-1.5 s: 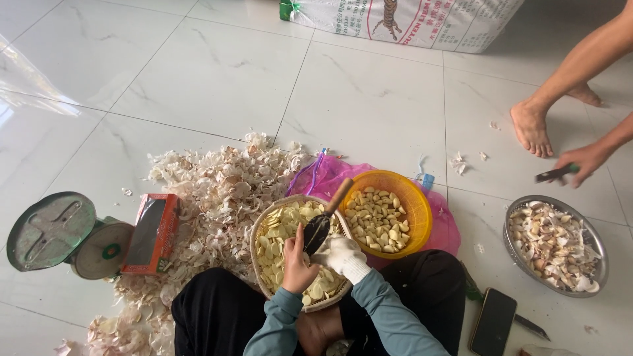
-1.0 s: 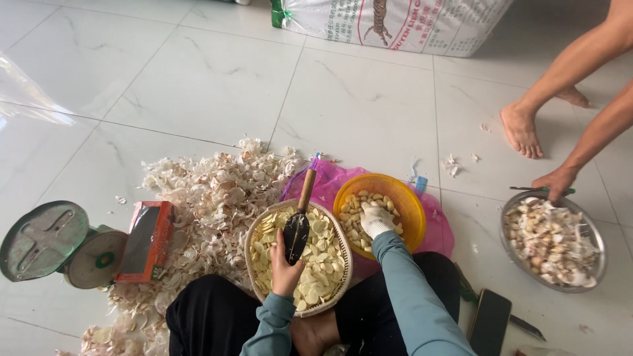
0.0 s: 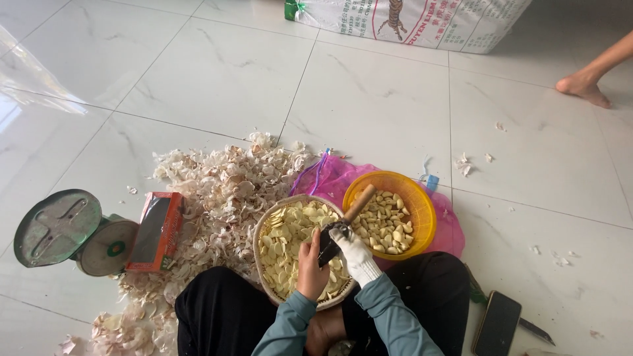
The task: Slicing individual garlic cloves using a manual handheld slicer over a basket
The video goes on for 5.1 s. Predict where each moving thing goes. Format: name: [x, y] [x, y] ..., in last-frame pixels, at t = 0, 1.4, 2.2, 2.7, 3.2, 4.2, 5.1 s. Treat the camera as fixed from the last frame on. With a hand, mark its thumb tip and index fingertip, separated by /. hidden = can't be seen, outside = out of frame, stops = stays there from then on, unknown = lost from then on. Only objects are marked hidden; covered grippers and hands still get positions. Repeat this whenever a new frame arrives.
black slicer with wooden handle: [338, 229] [313, 222] [341, 230] [332, 226] [326, 224] [310, 218] [348, 229]
peeled garlic clove: hidden hidden [345, 243] [331, 230] [325, 228] hidden hidden
left hand: [323, 261]/[316, 228] [299, 262]/[290, 223] [329, 273]/[323, 232] [318, 268]/[311, 227] [313, 267]/[303, 227] [298, 262]/[287, 223] [331, 274]/[325, 232]
right hand: [334, 233]/[330, 233] [340, 239]/[343, 235] [342, 227]/[345, 226] [326, 223]/[328, 226] [323, 225]/[323, 233] [342, 221]/[346, 221] [358, 229]/[351, 224]

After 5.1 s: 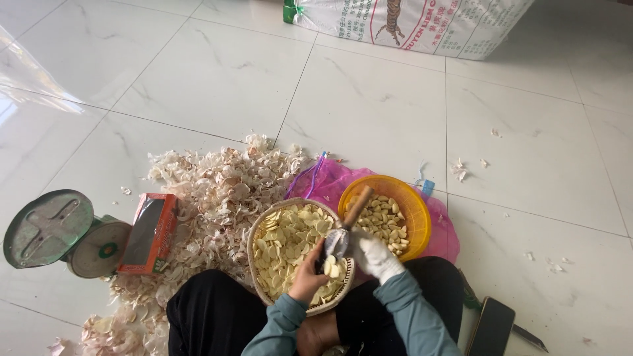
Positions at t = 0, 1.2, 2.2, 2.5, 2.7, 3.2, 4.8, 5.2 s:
black slicer with wooden handle: [342, 232] [325, 226] [322, 227] [321, 226] [321, 226] [324, 228] stops
peeled garlic clove: [348, 244] [323, 231] [320, 231] [318, 231] [317, 233] [320, 235] hidden hidden
peeled garlic clove: hidden hidden hidden hidden hidden hidden [333, 246] [324, 234]
left hand: [325, 278]/[320, 236] [308, 271]/[302, 231] [306, 272]/[298, 231] [306, 271]/[299, 231] [305, 271]/[299, 231] [304, 272]/[301, 231] [317, 270]/[311, 232] [310, 268]/[308, 233]
right hand: [352, 232]/[345, 227] [317, 227]/[318, 237] [317, 229]/[317, 238] [318, 227]/[319, 235] [319, 230]/[320, 242] [322, 233]/[323, 239] [339, 246]/[337, 235] [324, 235]/[323, 242]

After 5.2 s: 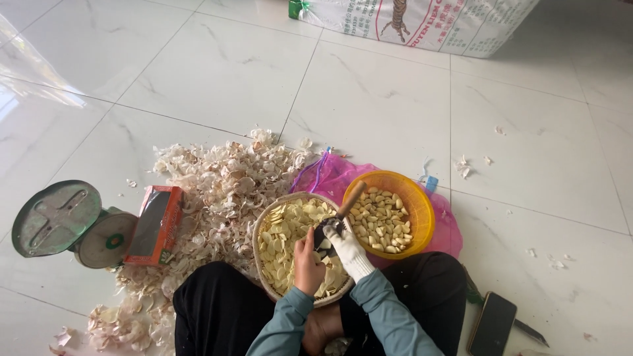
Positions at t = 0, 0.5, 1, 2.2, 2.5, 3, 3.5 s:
black slicer with wooden handle: [331, 222] [323, 222] [319, 222] [306, 217] [308, 218] [324, 225] [324, 222]
peeled garlic clove: [327, 229] [320, 227] [315, 227] hidden hidden hidden hidden
peeled garlic clove: hidden hidden hidden hidden hidden [329, 248] [321, 229]
left hand: [313, 263]/[312, 228] [307, 264]/[301, 225] [305, 264]/[297, 223] [290, 260]/[284, 221] [294, 263]/[286, 223] [317, 269]/[308, 231] [308, 267]/[301, 228]
right hand: [327, 231]/[326, 237] [316, 224]/[320, 240] [313, 226]/[317, 234] [365, 219]/[364, 210] [374, 212]/[370, 225] [325, 245]/[322, 237] [318, 227]/[322, 238]

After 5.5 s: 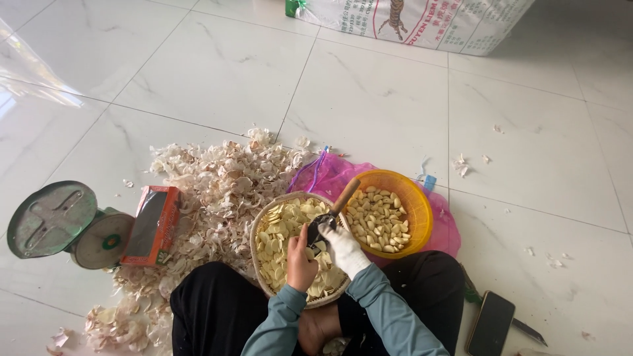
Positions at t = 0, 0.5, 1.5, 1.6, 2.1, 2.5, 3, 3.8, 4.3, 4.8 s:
black slicer with wooden handle: [325, 221] [319, 219] [306, 214] [302, 213] [305, 213] [318, 215] [334, 223] [326, 218] [314, 215] [310, 215]
peeled garlic clove: hidden hidden hidden hidden hidden [373, 211] [333, 230] [322, 224] hidden hidden
left hand: [306, 262]/[304, 223] [304, 262]/[296, 222] [289, 258]/[282, 219] [287, 258]/[278, 219] [290, 257]/[283, 221] [305, 258]/[298, 222] [322, 263]/[312, 225] [306, 261]/[303, 221] [296, 259]/[291, 219] [298, 256]/[289, 218]
right hand: [316, 225]/[320, 234] [310, 219]/[312, 229] [331, 220]/[334, 218] [347, 208]/[349, 202] [376, 226]/[374, 230] [372, 213]/[367, 206] [339, 228]/[330, 226] [322, 223]/[322, 236] [323, 228]/[318, 229] [370, 214]/[370, 207]

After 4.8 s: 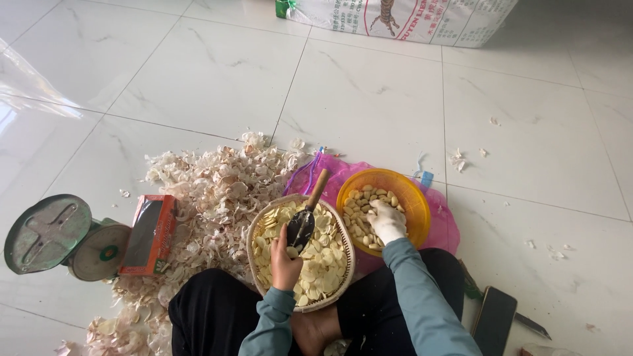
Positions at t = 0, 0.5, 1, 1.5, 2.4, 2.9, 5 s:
black slicer with wooden handle: [305, 218] [331, 223] [321, 217] [310, 217] [303, 216] stops
peeled garlic clove: hidden [335, 242] [317, 227] [306, 227] hidden hidden hidden
left hand: [294, 260]/[284, 222] [319, 265]/[308, 225] [308, 261]/[299, 221] [303, 261]/[288, 223] [292, 262]/[280, 224] [292, 261]/[279, 225] [284, 263]/[275, 222]
right hand: [366, 214]/[366, 207] [327, 230]/[325, 222] [315, 223]/[318, 231] [307, 222]/[309, 234] [322, 227]/[320, 223] [357, 204]/[356, 199] [366, 209]/[366, 199]

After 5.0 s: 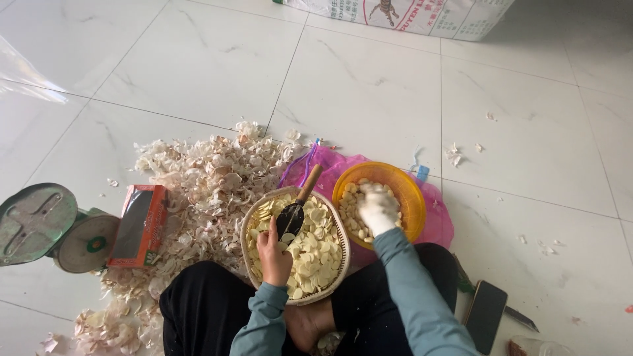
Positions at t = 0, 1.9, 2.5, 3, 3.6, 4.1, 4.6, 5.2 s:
black slicer with wooden handle: [295, 211] [304, 213] [308, 214] [299, 210] [325, 217] [315, 212] stops
peeled garlic clove: hidden hidden hidden hidden [330, 231] [310, 219] stops
left hand: [279, 256]/[271, 215] [293, 256]/[282, 217] [292, 260]/[286, 218] [285, 255]/[276, 215] [311, 255]/[303, 220] [295, 253]/[292, 217] stops
right hand: [362, 203]/[362, 193] [309, 220]/[302, 219] [301, 221]/[307, 232] [338, 215]/[337, 213] [329, 205]/[327, 204] [318, 222]/[313, 219] [305, 213]/[307, 225] [304, 216]/[307, 221]

